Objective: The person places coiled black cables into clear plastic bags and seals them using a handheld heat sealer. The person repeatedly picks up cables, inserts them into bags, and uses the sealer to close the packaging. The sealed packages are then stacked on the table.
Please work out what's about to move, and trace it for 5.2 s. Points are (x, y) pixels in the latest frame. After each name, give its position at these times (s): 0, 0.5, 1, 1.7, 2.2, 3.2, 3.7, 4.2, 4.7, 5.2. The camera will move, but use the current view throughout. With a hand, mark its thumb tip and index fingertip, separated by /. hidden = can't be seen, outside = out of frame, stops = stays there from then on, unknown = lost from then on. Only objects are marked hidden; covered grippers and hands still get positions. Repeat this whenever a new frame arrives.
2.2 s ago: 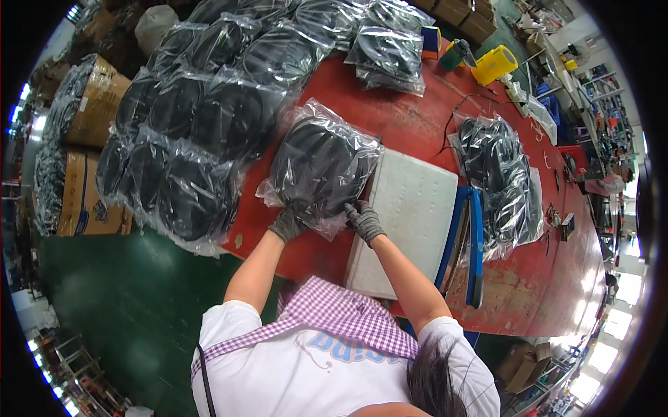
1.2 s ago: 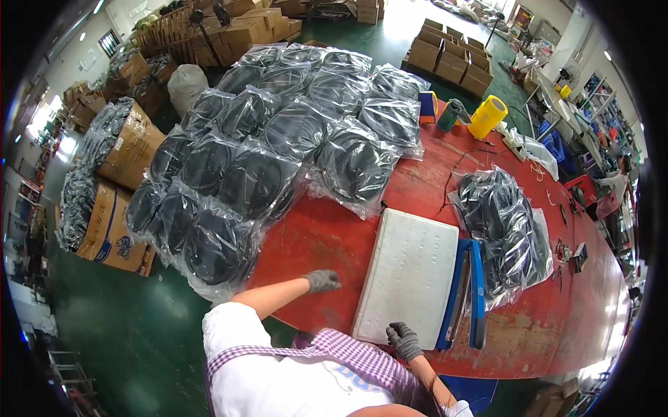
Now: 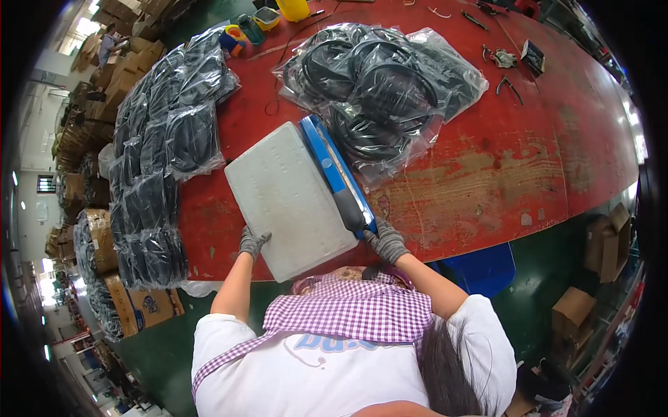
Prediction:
blue heat sealer: (337, 177) (330, 180) (330, 180) (330, 180) (330, 180) (328, 169) (327, 168) (322, 172) (320, 174) (323, 179)
clear bag with coiled black cable: (395, 102) (386, 105) (393, 93) (307, 160) (282, 247) (296, 195) (294, 195) (293, 196) (295, 196) (260, 213)
left hand: (266, 234)/(251, 224) (294, 241)/(285, 227) (308, 263)/(304, 243) (277, 215)/(307, 218) (262, 231)/(267, 233) (265, 186)/(266, 186) (272, 214)/(272, 217) (275, 213)/(279, 214) (278, 211)/(282, 212) (247, 234)/(250, 231)
right hand: (368, 231)/(378, 217) (430, 136)/(421, 142) (426, 139)/(427, 138) (314, 51)/(305, 75) (360, 250)/(362, 259) (350, 218)/(357, 193) (353, 216)/(353, 198) (353, 216)/(354, 199) (353, 214)/(352, 195) (379, 167)/(374, 177)

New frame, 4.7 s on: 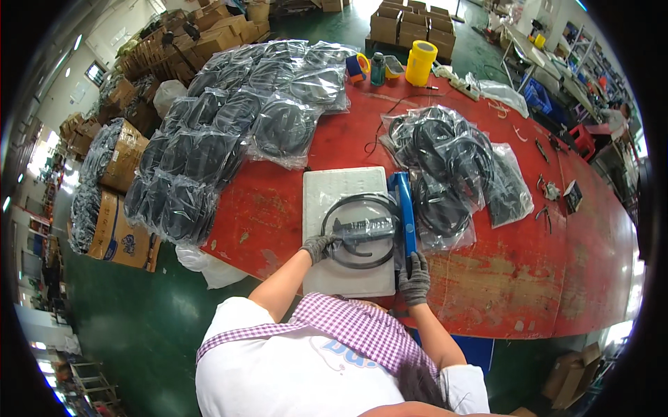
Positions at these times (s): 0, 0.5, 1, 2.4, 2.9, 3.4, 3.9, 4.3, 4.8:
clear bag with coiled black cable: (361, 230) (331, 228) (270, 231) stops
clear bag with coiled black cable: (443, 206) (443, 206) (447, 207) (453, 207) (372, 273) (376, 263) (367, 232) stops
left hand: (334, 235)/(335, 238) (300, 239)/(303, 238) (267, 253)/(269, 253) (294, 262)/(293, 261) (340, 238)/(365, 248) (333, 240)/(336, 238) (329, 218)/(329, 219) (327, 227)/(327, 227) (324, 229)/(326, 226)
right hand: (406, 268)/(415, 253) (429, 241)/(420, 247) (434, 244)/(438, 250) (472, 202)/(466, 209) (421, 235)/(419, 264) (404, 298)/(404, 309) (414, 258)/(425, 246) (404, 267)/(413, 254) (405, 268)/(412, 255)

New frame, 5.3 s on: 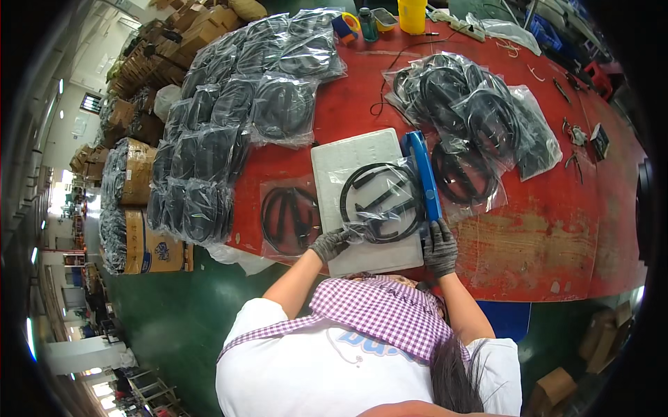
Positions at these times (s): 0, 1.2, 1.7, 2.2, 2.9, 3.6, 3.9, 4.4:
clear bag with coiled black cable: (381, 201) (382, 205) (359, 202) (292, 228) (288, 220) stops
clear bag with coiled black cable: (466, 172) (466, 172) (466, 172) (475, 172) (479, 131) (383, 235) (393, 206) (382, 201)
left hand: (349, 229)/(352, 228) (376, 230)/(382, 234) (345, 223)/(337, 215) (262, 225)/(257, 219) (312, 198)/(312, 194) (347, 215)/(355, 215) (356, 193)/(359, 191) (348, 194)/(350, 191)
right hand: (431, 238)/(436, 224) (432, 238)/(436, 224) (462, 212)/(458, 216) (468, 214)/(462, 215) (515, 96)/(505, 90) (434, 269)/(431, 274) (452, 241)/(451, 244) (427, 237)/(437, 218)

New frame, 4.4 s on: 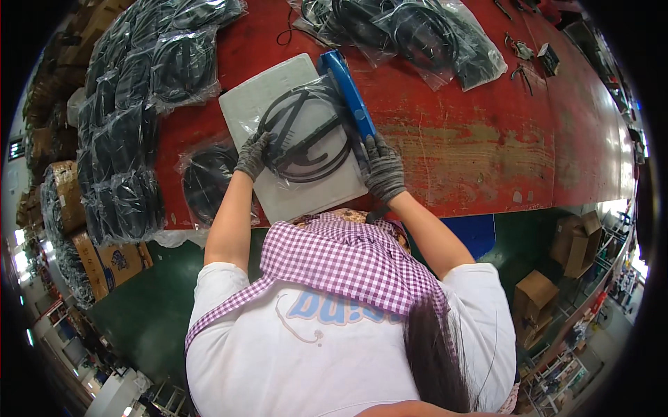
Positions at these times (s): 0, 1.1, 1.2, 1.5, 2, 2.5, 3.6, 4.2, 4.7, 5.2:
clear bag with coiled black cable: (306, 133) (309, 136) (308, 137) (310, 137) (291, 161) (212, 193) (210, 186) stops
clear bag with coiled black cable: (421, 38) (421, 38) (421, 38) (421, 38) (430, 40) (426, 31) (320, 163) (306, 135) stops
left hand: (267, 136)/(270, 132) (283, 172)/(287, 165) (283, 172)/(287, 166) (285, 160)/(290, 157) (268, 186)/(271, 181) (227, 218)/(236, 218) (273, 161)/(276, 159) (268, 141)/(269, 139) (272, 172)/(269, 174) (319, 162)/(325, 166)
right hand: (365, 162)/(372, 139) (366, 162)/(370, 148) (365, 162)/(369, 148) (369, 163)/(370, 145) (441, 82)/(436, 85) (452, 50)/(449, 51) (380, 189)/(383, 191) (368, 159)/(377, 135) (370, 162)/(374, 145) (369, 161)/(373, 145)

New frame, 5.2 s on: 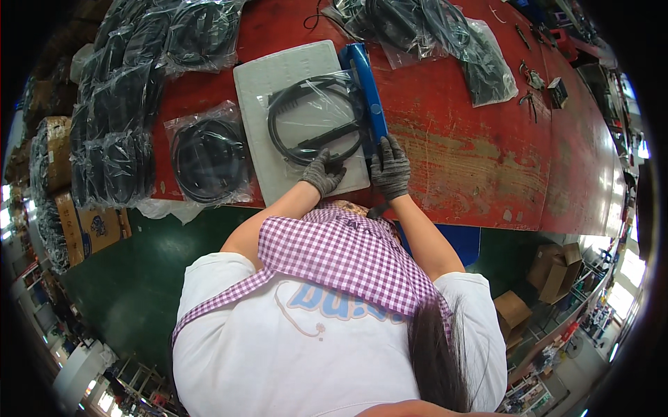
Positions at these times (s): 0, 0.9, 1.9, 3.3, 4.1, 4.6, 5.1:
clear bag with coiled black cable: (315, 120) (290, 123) (209, 153) stops
clear bag with coiled black cable: (402, 26) (402, 26) (375, 4) (313, 119) (315, 121) (314, 119) (312, 129)
left hand: (326, 150)/(331, 154) (273, 151)/(272, 150) (275, 98)/(310, 111) (277, 108)/(274, 106) (284, 138)/(278, 139) (283, 136)/(277, 140) (285, 158)/(284, 155)
right hand: (378, 157)/(384, 141) (408, 90)/(402, 89) outside (380, 149)/(391, 129) (380, 158)/(384, 142) (378, 157)/(384, 141) (392, 173)/(389, 165)

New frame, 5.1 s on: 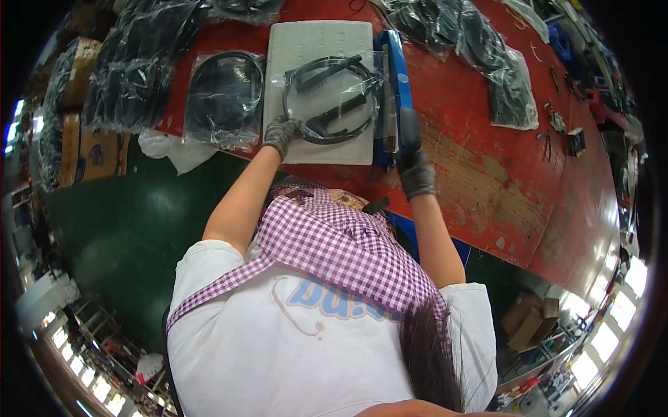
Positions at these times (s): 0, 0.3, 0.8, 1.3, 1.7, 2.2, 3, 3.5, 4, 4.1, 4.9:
white foam board: (320, 92) (320, 92) (320, 92) (320, 92) (320, 92) (320, 92) (321, 88) (357, 111) (353, 113) (354, 115) (372, 105)
blue heat sealer: (397, 94) (401, 90) (401, 90) (401, 90) (401, 90) (401, 90) (395, 102) (417, 135) (442, 132) stops
clear bag with coiled black cable: (330, 99) (327, 114) (226, 88) (227, 96) (224, 79) (204, 40) stops
left hand: (296, 119)/(296, 117) (308, 154)/(312, 151) (229, 136)/(237, 131) (221, 144)/(228, 138) (199, 111)/(208, 108) (178, 74)/(185, 73) (283, 87)/(269, 74) (309, 115)/(302, 94) (310, 120)/(299, 99) (313, 120)/(300, 98) (381, 87)/(402, 110)
right hand: (398, 157)/(396, 149) (347, 161)/(349, 152) (263, 99)/(265, 102) (262, 98)/(260, 115) (260, 87)/(274, 98) (227, 50)/(227, 61) (408, 134)/(418, 130) (410, 176)/(414, 169) (458, 58)/(442, 57) (456, 54)/(446, 52) (560, 19)/(555, 48)

